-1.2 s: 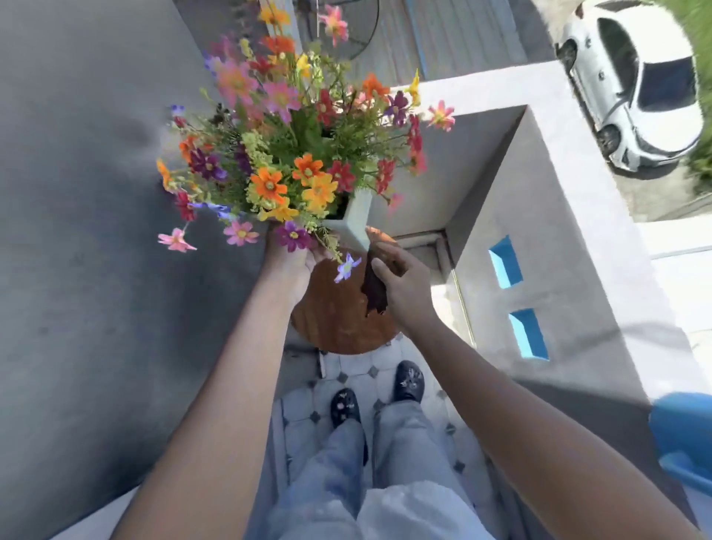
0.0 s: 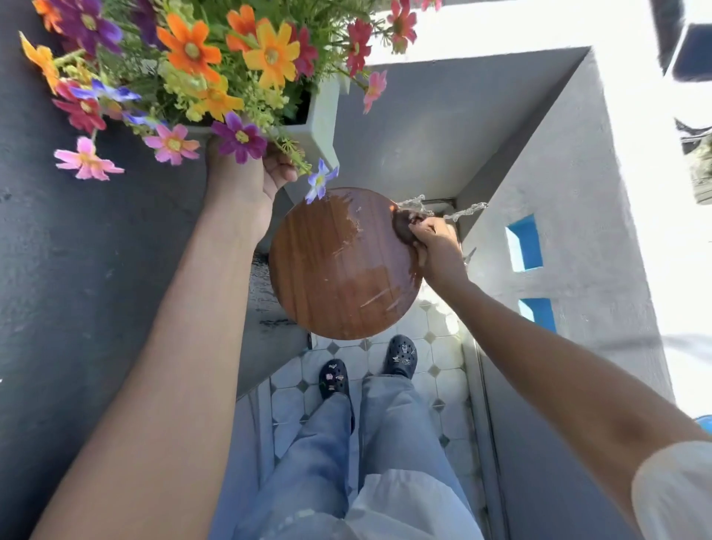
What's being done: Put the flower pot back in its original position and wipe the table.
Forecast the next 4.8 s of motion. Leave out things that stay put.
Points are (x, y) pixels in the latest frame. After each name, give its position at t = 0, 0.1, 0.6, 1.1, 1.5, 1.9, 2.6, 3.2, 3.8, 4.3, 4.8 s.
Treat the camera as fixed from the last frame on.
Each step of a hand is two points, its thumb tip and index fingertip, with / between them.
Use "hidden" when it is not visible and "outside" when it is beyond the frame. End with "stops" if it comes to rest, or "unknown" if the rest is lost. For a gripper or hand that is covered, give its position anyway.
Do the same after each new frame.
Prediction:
white pot of colorful flowers: (228, 61) (229, 56) (226, 38) (225, 31) (225, 33) (234, 59) (267, 97) (253, 84) (251, 68) (239, 42) (232, 36)
dark brown rag: (406, 225) (387, 240) (299, 257) (309, 270) (331, 192) (302, 220) (352, 243) (411, 249) (411, 234) (348, 317) (321, 303)
left hand: (246, 138)/(268, 131) (248, 135)/(270, 124) (257, 103)/(283, 94) (249, 101)/(274, 88) (254, 97)/(276, 90) (257, 129)/(281, 116) (280, 172)/(303, 165) (274, 161)/(295, 154) (275, 139)/(299, 132) (271, 111)/(296, 100) (263, 102)/(288, 88)
right hand: (417, 242)/(408, 233) (398, 261)/(391, 248) (319, 271)/(300, 255) (329, 292)/(312, 275) (348, 213)/(333, 193) (309, 242)/(301, 226) (356, 267)/(349, 246) (418, 270)/(414, 258) (420, 251)/(411, 240) (373, 332)/(349, 320) (352, 315)/(325, 305)

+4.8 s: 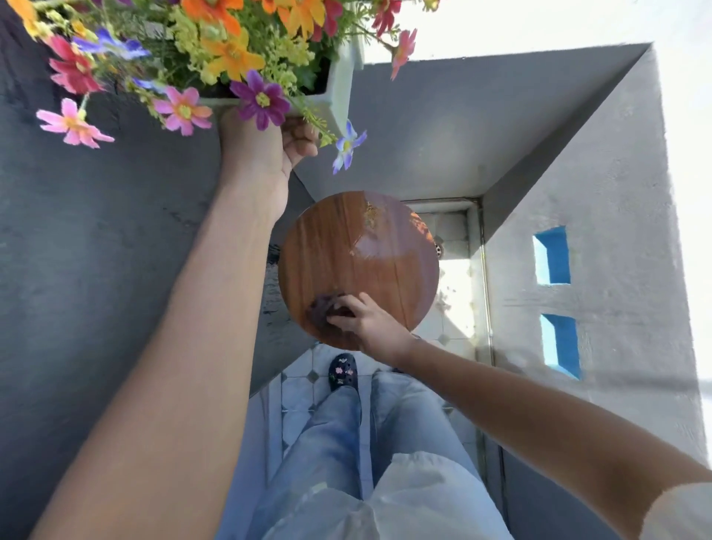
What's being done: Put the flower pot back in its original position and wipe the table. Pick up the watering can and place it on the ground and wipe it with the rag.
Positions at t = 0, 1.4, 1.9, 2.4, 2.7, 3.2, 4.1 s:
white pot of colorful flowers: (239, 39) (293, 151) (324, 215) (347, 264) stops
dark brown rag: (328, 312) (369, 312) (420, 342) (494, 405) outside hidden outside
blue plastic watering can: outside outside outside outside outside outside (553, 300)
left hand: (268, 114)/(294, 103) (301, 239)/(317, 240) unknown
right hand: (360, 327)/(332, 315) (390, 332)/(373, 319) (419, 365)/(413, 349) (494, 418)/(499, 398) outside unknown

